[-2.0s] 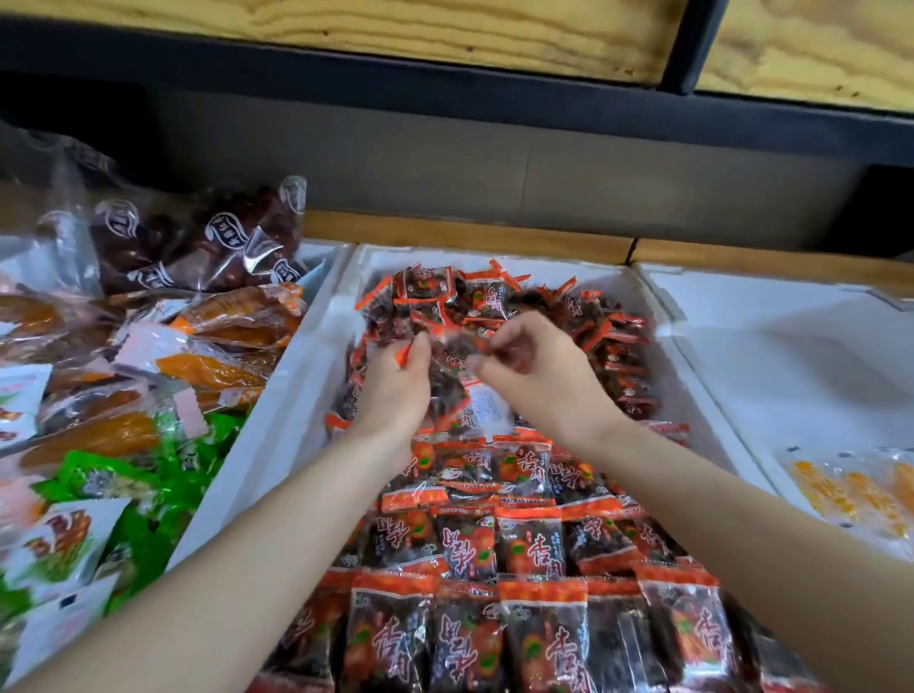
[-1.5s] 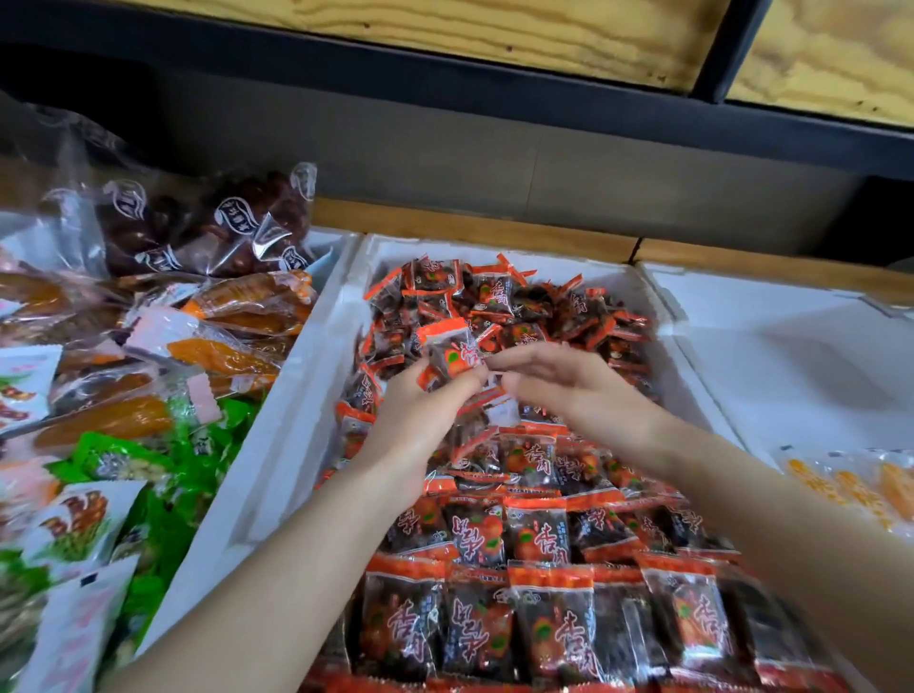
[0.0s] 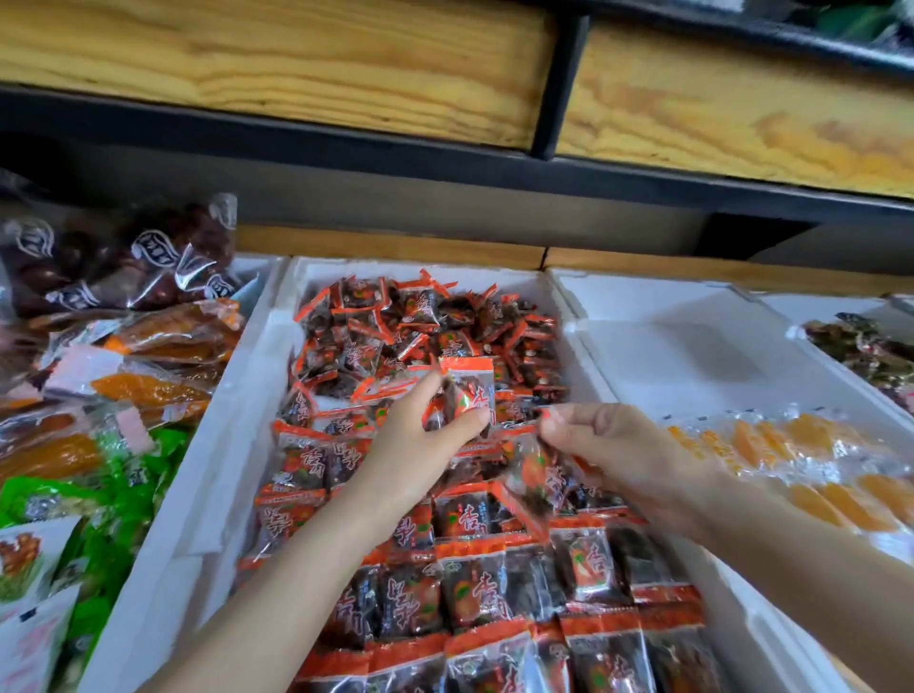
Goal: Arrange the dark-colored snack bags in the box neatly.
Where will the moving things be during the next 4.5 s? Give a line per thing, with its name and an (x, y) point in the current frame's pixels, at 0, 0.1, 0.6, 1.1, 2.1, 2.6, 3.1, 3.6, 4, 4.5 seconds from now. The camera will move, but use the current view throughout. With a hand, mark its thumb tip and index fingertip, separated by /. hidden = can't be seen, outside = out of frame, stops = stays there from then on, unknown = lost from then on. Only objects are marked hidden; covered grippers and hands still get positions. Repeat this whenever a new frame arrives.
dark snack bag with orange edges: (468, 397) (486, 401) (514, 464) (550, 537) (549, 645) (537, 631) (591, 662) outside outside outside
dark snack bag with orange edges: (530, 479) (558, 519) (591, 691) outside stops
dark snack bag with orange edges: hidden hidden hidden hidden (743, 630) (673, 670) (655, 675) stops
left hand: (486, 397)/(448, 349) (508, 409)/(468, 354) (539, 468)/(473, 400) (594, 551)/(513, 454) (585, 620)/(562, 533) (594, 623)/(537, 531) (619, 623)/(616, 633) outside/(710, 679) outside outside
right hand: (534, 428)/(545, 451) (541, 460)/(549, 488) (540, 611)/(543, 620) (595, 583)/(570, 557) (724, 597)/(734, 606) (662, 620)/(643, 601) (683, 652)/(651, 580) outside outside outside

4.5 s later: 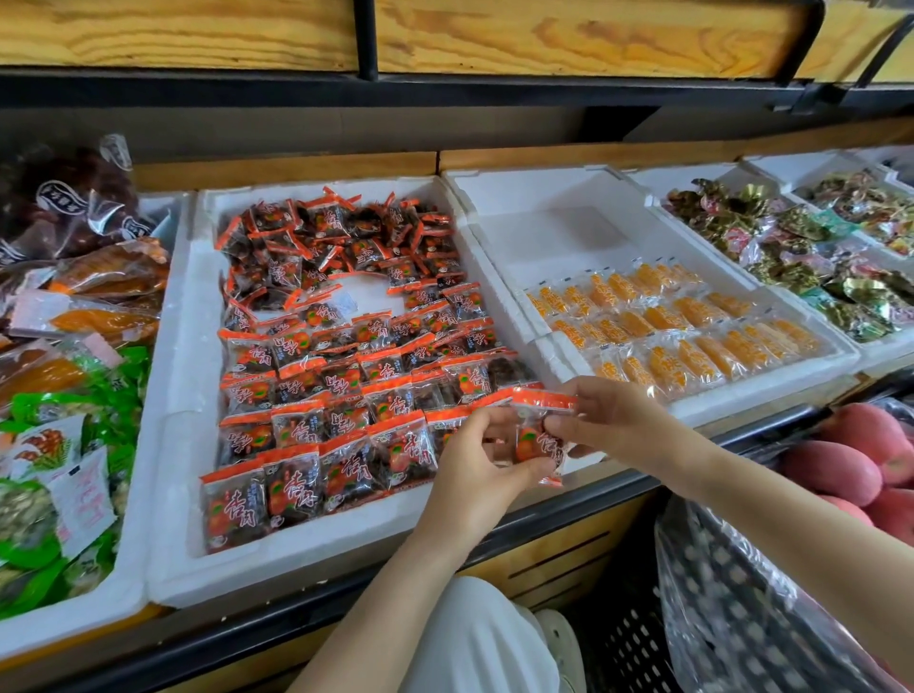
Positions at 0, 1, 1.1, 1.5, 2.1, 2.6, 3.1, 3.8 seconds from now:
dark snack bag with orange edges: (537, 432) (536, 415) (534, 416) (529, 418) (501, 429) (544, 414) hidden hidden
left hand: (555, 457)/(526, 412) (525, 458)/(519, 420) (524, 459)/(519, 423) (509, 454)/(478, 450) (474, 456)/(456, 396) (384, 335)/(377, 306) (340, 314)/(321, 284) (312, 250)/(301, 251)
right hand: (544, 421)/(541, 412) (538, 399)/(518, 373) (537, 414)/(517, 384) (530, 419)/(496, 388) (489, 426)/(461, 392) (444, 318)/(431, 290) (390, 293)/(388, 259) (352, 241)/(349, 225)

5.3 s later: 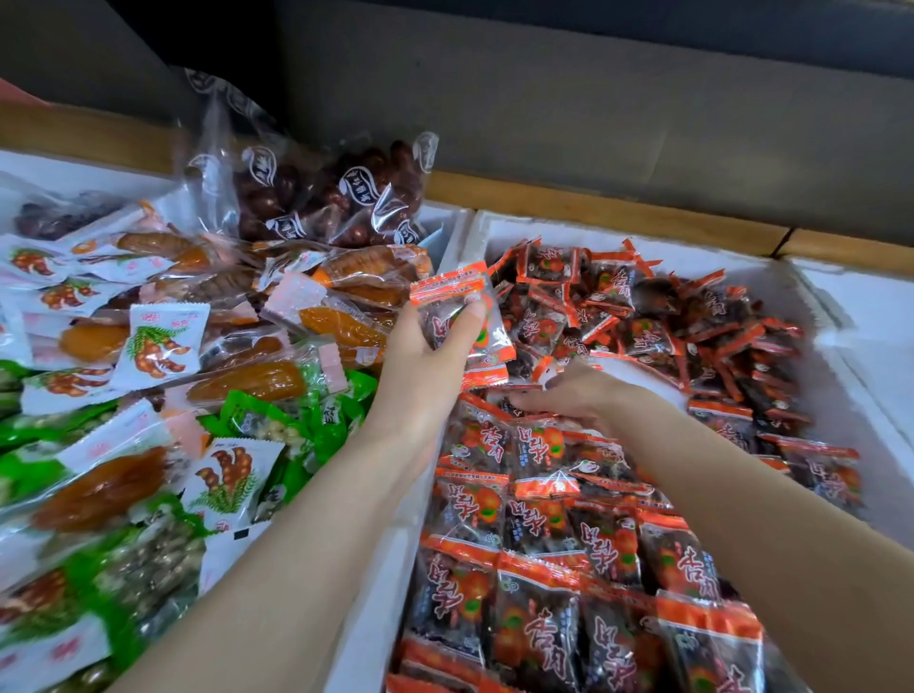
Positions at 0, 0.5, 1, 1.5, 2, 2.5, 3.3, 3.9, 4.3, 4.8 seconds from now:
dark snack bag with orange edges: hidden hidden hidden (554, 369) (545, 412) (559, 430) (450, 582) (456, 601) stops
dark snack bag with orange edges: hidden hidden hidden hidden hidden hidden hidden hidden (586, 419) (638, 482)
dark snack bag with orange edges: (460, 321) (455, 330) (467, 329) (468, 330) (502, 349) (500, 340) (487, 335) (514, 358) (514, 380) (505, 371)
left hand: (480, 299)/(474, 289) (470, 306)/(465, 298) (503, 322)/(489, 307) (497, 322)/(473, 299) (531, 340)/(509, 326) (536, 336)/(504, 312) (519, 326)/(489, 306) (553, 348)/(526, 330) (579, 358)/(537, 342) (540, 365)/(525, 353)
right hand: (504, 398)/(539, 389) (576, 314)/(577, 333) (500, 312)/(489, 314) (529, 381)/(556, 386) (533, 385)/(526, 386) (561, 423)/(540, 418) (450, 543)/(461, 520) (527, 497)/(513, 455) (580, 395)/(594, 373) (621, 463)/(610, 454)

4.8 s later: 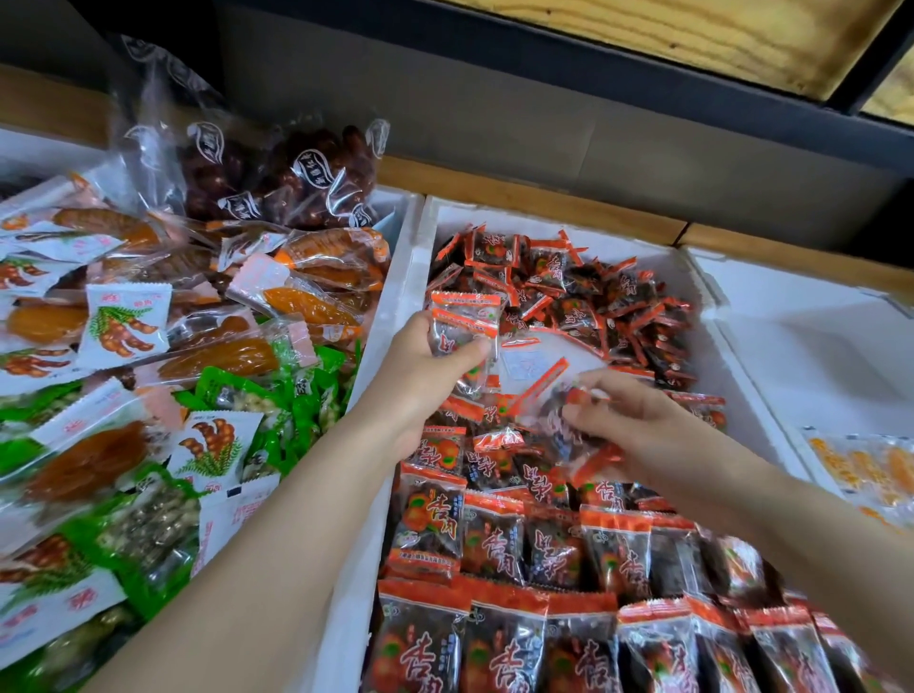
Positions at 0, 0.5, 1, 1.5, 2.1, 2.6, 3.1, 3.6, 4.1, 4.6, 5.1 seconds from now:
dark snack bag with orange edges: (566, 421) (495, 523) (498, 536) stops
dark snack bag with orange edges: (461, 343) (475, 369) (510, 379) (562, 458) (590, 487) (583, 482) (572, 509) (564, 543) (561, 542) (558, 540) (557, 534)
dark snack bag with orange edges: (471, 309) (490, 327) (555, 355) (630, 476) (636, 543) (670, 500) (625, 534) (670, 498) (684, 553) stops
left hand: (490, 338)/(477, 328) (502, 346)/(491, 340) (562, 355)/(535, 341) (593, 428)/(562, 444) (601, 456)/(605, 463) (614, 462)/(615, 421) (592, 511)/(612, 458) (596, 543)/(624, 473) (584, 580)/(619, 480) (573, 563)/(596, 476) (526, 357)/(517, 317)
right hand: (554, 411)/(545, 405) (477, 507)/(519, 506) (502, 463)/(517, 414) (631, 440)/(621, 432) (615, 522)/(626, 503) (685, 466)/(704, 491) (618, 502)/(625, 482) (686, 470)/(702, 480) (677, 523)/(668, 483) (686, 513)/(687, 513) (658, 383)/(651, 356)

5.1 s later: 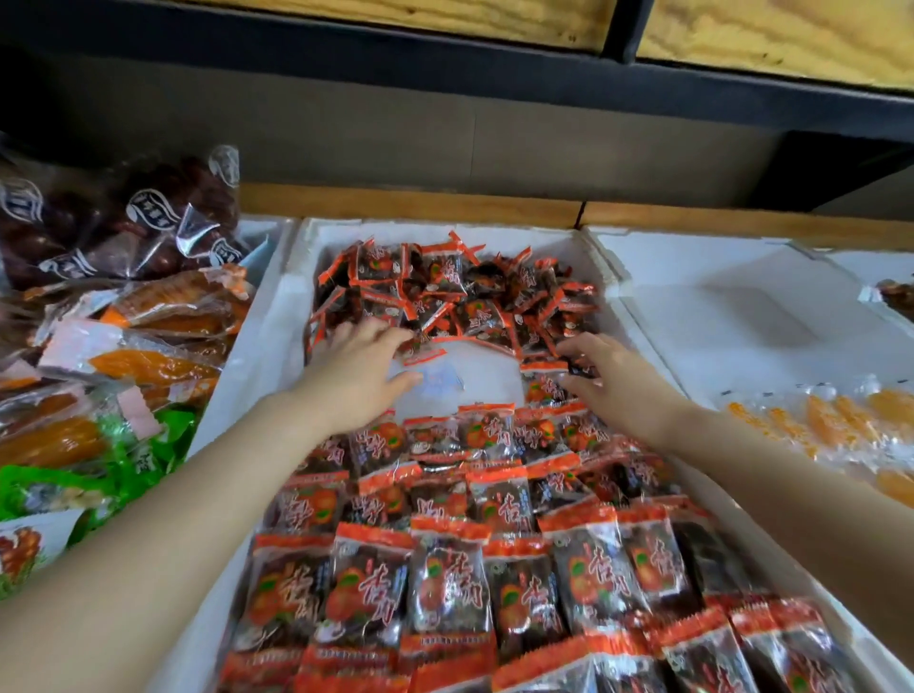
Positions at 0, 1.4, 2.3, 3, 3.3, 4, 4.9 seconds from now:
dark snack bag with orange edges: hidden hidden (552, 335) (490, 343) (484, 371) (447, 331) (546, 415)
dark snack bag with orange edges: hidden (518, 373) (439, 339) (445, 360) (426, 343) (411, 334) (473, 353)
left hand: (415, 374)/(405, 331) (508, 319)/(507, 338) (452, 317)/(445, 309) (426, 310)/(440, 331) (457, 322)/(442, 321) (423, 283)/(445, 302) (511, 363)/(491, 332)
right hand: (558, 376)/(549, 348) (509, 341)/(520, 334) (542, 349)/(565, 318) (482, 360)/(468, 335) (492, 406)/(459, 355) (430, 371)/(451, 289) (542, 398)/(534, 397)

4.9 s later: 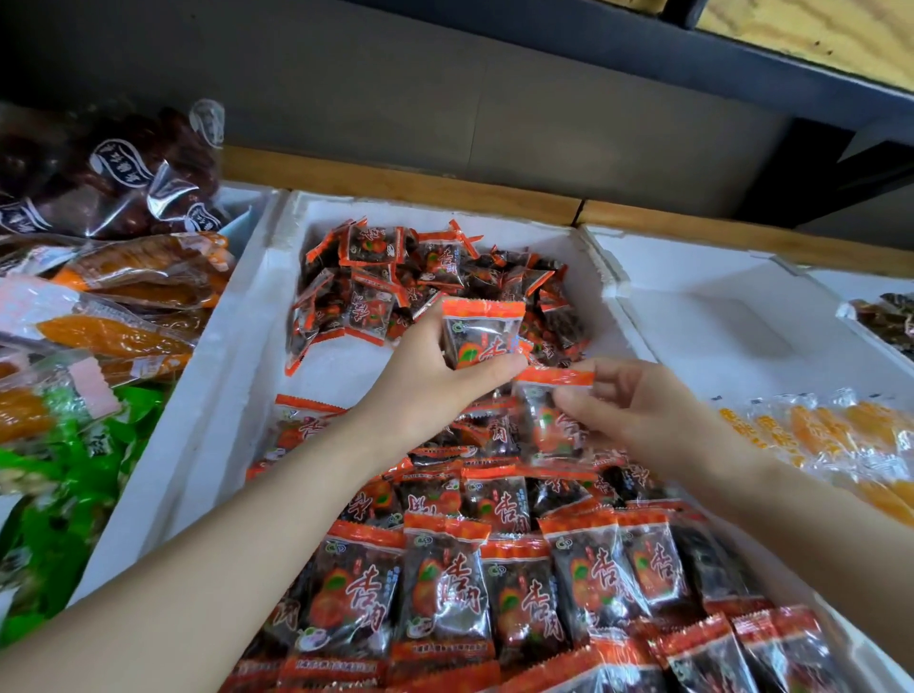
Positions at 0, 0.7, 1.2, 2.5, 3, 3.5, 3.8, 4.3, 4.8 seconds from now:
dark snack bag with orange edges: (554, 414) (656, 453) (635, 473) hidden hidden hidden hidden hidden hidden
dark snack bag with orange edges: (481, 343) (507, 378) (511, 387) (513, 431) (535, 433) (531, 472) (533, 479) (531, 486) (539, 485)
dark snack bag with orange edges: hidden hidden hidden (481, 382) (469, 394) (476, 424) (475, 464) (479, 482) hidden
dark snack bag with orange edges: hidden hidden hidden hidden hidden hidden (472, 386) (472, 386) (509, 424)
left hand: (522, 356)/(503, 321) (543, 387)/(526, 349) (549, 396)/(527, 354) (518, 392)/(509, 352) (489, 364)/(484, 348) (491, 395)/(480, 374) (489, 446)/(486, 419) (495, 468)/(483, 448) (488, 424)/(479, 414)
right hand: (550, 396)/(542, 394) (656, 413)/(648, 420) (611, 437)/(603, 418) (578, 405)/(565, 395) (537, 419)/(543, 421) (535, 441)/(518, 426) (546, 448)/(514, 400) (518, 477)/(494, 423) (519, 388)/(513, 397)

